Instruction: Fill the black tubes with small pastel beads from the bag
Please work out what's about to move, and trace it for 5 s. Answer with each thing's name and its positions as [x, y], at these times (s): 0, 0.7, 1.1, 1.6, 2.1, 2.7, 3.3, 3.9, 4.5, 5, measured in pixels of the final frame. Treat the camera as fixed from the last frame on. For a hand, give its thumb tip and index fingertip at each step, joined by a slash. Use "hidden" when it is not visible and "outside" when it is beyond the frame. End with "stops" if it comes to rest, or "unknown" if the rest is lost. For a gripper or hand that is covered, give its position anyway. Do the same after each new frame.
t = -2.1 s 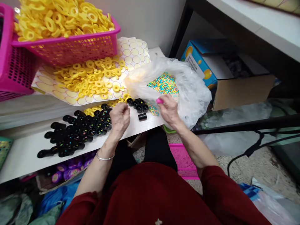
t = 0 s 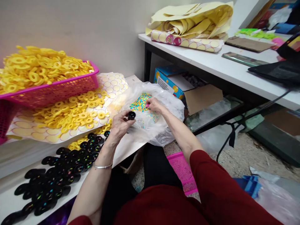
small pink scoop cap: [148, 106] [148, 105] [148, 104] [144, 102] [147, 109] [148, 108] [142, 117] [138, 142] [133, 133] [139, 127]
black tube: [131, 116] [136, 110] [139, 111] [139, 112] [137, 118] [132, 129] [139, 121] [113, 158] [103, 159] hidden
left hand: [136, 120]/[133, 113] [139, 114]/[138, 109] [142, 114]/[141, 109] [142, 115]/[142, 111] [139, 122]/[139, 116] [136, 131]/[134, 126] [143, 124]/[142, 119] [118, 157]/[112, 151] [109, 159]/[101, 154] [130, 133]/[127, 128]

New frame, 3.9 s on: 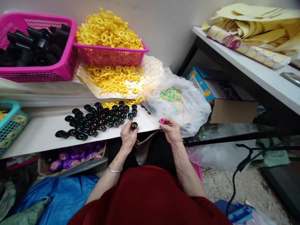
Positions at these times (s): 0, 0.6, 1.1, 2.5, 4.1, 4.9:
small pink scoop cap: [162, 121] [157, 113] [166, 109] [173, 96] [173, 100] [174, 97]
black tube: [134, 126] [126, 123] hidden hidden hidden hidden
black tube: hidden hidden [150, 109] [163, 96] hidden hidden
left hand: [137, 127]/[133, 121] [129, 125]/[124, 119] [151, 113]/[150, 108] [165, 100]/[165, 96] [144, 110]/[141, 109] [142, 105]/[144, 103]
right hand: [159, 124]/[161, 120] [156, 116]/[157, 114] [166, 111]/[166, 108] [171, 98]/[171, 97] [174, 101]/[172, 101] [172, 101]/[169, 100]

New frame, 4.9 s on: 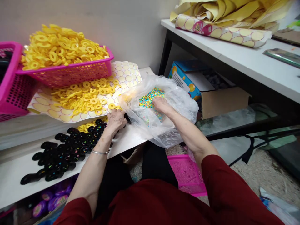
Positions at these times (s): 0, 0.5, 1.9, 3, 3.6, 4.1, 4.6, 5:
small pink scoop cap: [155, 103] [154, 101] [159, 100] hidden [148, 109] [152, 101] [152, 101] [162, 101]
black tube: [127, 117] [125, 116] [142, 112] hidden hidden hidden hidden hidden
black tube: hidden hidden hidden hidden [126, 120] [141, 102] [148, 105] [147, 108]
left hand: [122, 119]/[126, 115] [125, 118]/[127, 113] [144, 115]/[142, 110] [124, 117]/[127, 114] [128, 121]/[127, 118] [144, 105]/[143, 101] [149, 108]/[150, 104] [150, 110]/[149, 106]
right hand: [155, 107]/[153, 105] [153, 105]/[154, 102] [157, 103]/[159, 101] unknown

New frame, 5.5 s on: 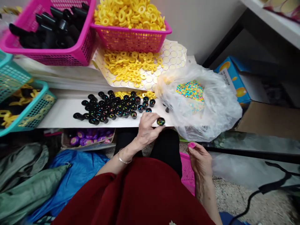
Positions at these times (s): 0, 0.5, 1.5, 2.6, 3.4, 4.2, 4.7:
small pink scoop cap: [192, 145] [172, 136] [173, 123] [196, 90] [199, 94] [206, 93] [200, 107]
black tube: [160, 122] [119, 121] hidden hidden hidden hidden hidden
black tube: hidden hidden [167, 110] [181, 95] [188, 96] [189, 98] [128, 124]
left hand: [164, 123]/[160, 118] [123, 120]/[118, 119] [169, 110]/[168, 109] [184, 99]/[184, 92] [190, 99]/[190, 96] [191, 103]/[191, 95] [132, 123]/[128, 120]
right hand: [189, 147]/[194, 143] [169, 139]/[172, 135] [173, 123]/[172, 121] [194, 91]/[194, 90] [197, 94]/[195, 95] [203, 95]/[206, 93] [196, 108]/[201, 107]

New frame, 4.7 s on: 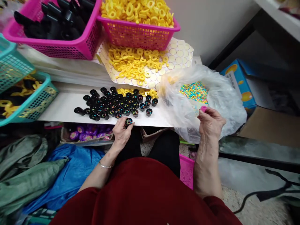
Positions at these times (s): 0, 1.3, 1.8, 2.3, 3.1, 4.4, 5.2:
small pink scoop cap: [203, 109] [189, 99] [191, 101] [196, 88] [198, 90] [179, 106] [200, 90]
black tube: [128, 122] [128, 116] hidden hidden hidden hidden hidden
black tube: hidden [172, 100] [171, 101] [169, 103] [195, 94] [145, 114] hidden
left hand: [133, 122]/[129, 118] [131, 118]/[127, 117] [169, 104]/[167, 100] [169, 106]/[166, 103] [193, 99]/[196, 95] [147, 117]/[142, 111] [167, 99]/[168, 93]
right hand: [199, 110]/[204, 109] [185, 99]/[188, 99] [190, 103]/[191, 101] [196, 94]/[193, 93] [202, 93]/[198, 96] [177, 106]/[178, 105] [197, 92]/[197, 90]

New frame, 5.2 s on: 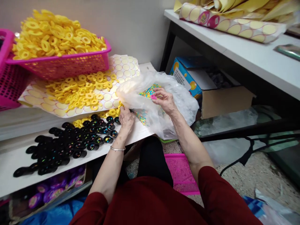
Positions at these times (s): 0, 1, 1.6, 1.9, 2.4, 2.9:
small pink scoop cap: [154, 97] [158, 97] [160, 98] [157, 103] [155, 100] [155, 100]
black tube: [131, 112] [151, 101] [150, 104] [140, 129] [129, 137] hidden
left hand: [131, 113]/[130, 108] [153, 104]/[153, 100] [152, 106]/[151, 100] [143, 130]/[140, 125] [132, 137]/[132, 133] [124, 128]/[126, 122]
right hand: [152, 99]/[152, 97] [157, 99]/[157, 98] [160, 99]/[157, 101] [158, 105]/[157, 103] [137, 150]/[137, 151] [156, 171]/[156, 171]

